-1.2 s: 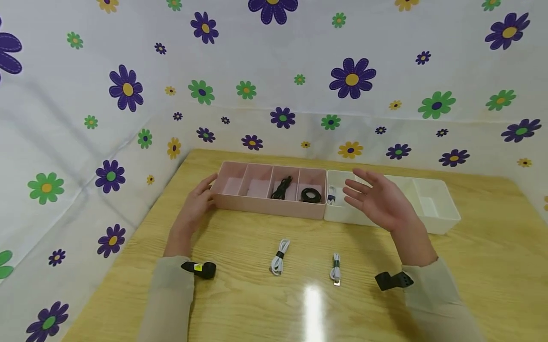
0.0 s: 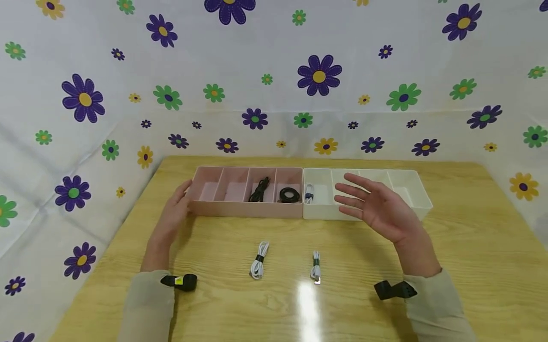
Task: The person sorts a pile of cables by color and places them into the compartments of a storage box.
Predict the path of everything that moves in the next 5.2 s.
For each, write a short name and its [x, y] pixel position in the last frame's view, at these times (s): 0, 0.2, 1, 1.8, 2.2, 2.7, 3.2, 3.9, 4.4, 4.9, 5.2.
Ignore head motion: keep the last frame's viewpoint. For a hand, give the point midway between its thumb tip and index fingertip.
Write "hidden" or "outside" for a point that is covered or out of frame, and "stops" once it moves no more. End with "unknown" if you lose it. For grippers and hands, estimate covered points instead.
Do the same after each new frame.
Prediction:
right hand: [341, 178] [335, 181] [320, 201] [322, 216] [319, 220] [314, 223] [312, 227] [305, 236] [302, 241] [299, 248] [298, 251]

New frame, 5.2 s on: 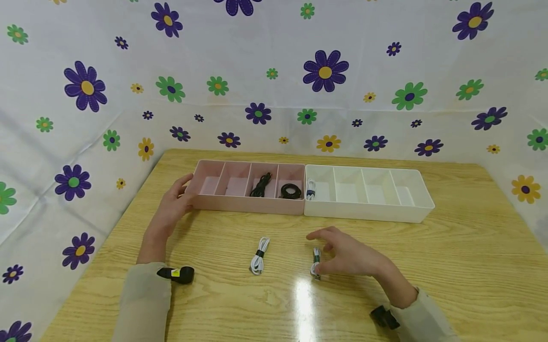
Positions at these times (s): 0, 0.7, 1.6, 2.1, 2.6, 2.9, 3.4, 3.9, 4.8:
small white cable with green tie: [316, 261] [316, 261] [317, 261] [316, 264] [321, 261] [322, 259] [321, 255] [321, 247] [318, 241]
right hand: [299, 248] [297, 253] [297, 251] [298, 264] [302, 263] [304, 262] [305, 255] [306, 244] [303, 234]

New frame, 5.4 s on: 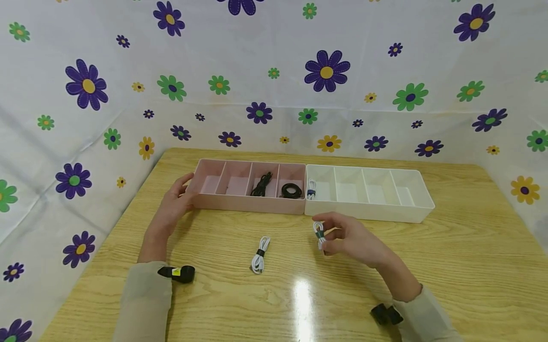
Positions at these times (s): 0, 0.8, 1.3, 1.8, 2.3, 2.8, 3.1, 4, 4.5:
small white cable with green tie: [320, 236] [325, 231] [328, 228] [332, 224] [335, 222] [342, 214] [346, 210] [354, 195] [355, 184]
right hand: [306, 228] [312, 221] [314, 218] [318, 214] [321, 210] [331, 199] [336, 193] [349, 178] [350, 167]

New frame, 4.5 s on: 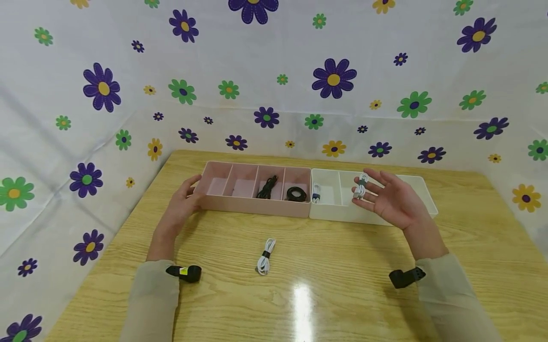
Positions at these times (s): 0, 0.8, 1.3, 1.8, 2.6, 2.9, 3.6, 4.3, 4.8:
small white cable with green tie: [360, 187] [352, 178] [348, 183] [346, 185] [345, 188] [344, 189] [344, 190] stops
right hand: [356, 171] [343, 163] [339, 164] [337, 166] [336, 169] [334, 171] [332, 172] [328, 176] [327, 175]

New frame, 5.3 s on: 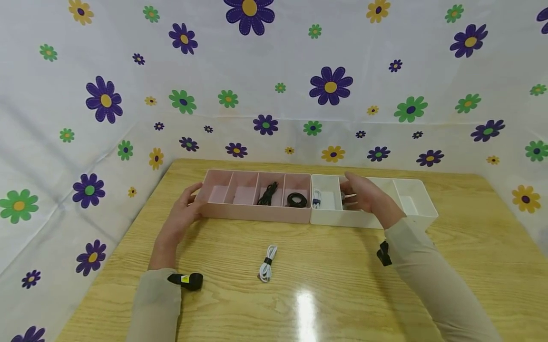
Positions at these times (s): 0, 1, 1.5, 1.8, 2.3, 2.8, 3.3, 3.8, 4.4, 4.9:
right hand: [327, 180] [351, 167] [383, 171] [387, 179] [387, 184] [386, 187] [384, 187] [379, 187] [350, 193] [333, 203]

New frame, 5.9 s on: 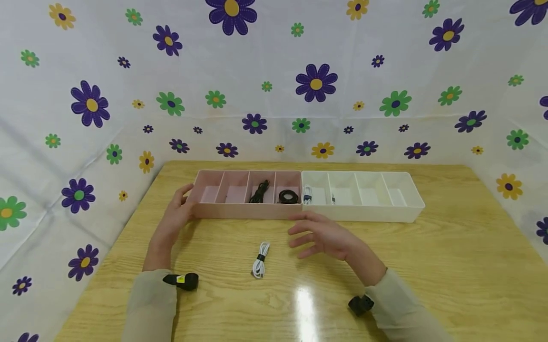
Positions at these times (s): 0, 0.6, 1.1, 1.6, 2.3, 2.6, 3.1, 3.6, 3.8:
white cable with black tie: [260, 259] [260, 259] [260, 259] [259, 260] [269, 246] [275, 245] [276, 244] stops
right hand: [283, 219] [266, 227] [254, 245] [246, 254] [258, 244] [264, 242] [263, 235] [265, 235] [268, 234]

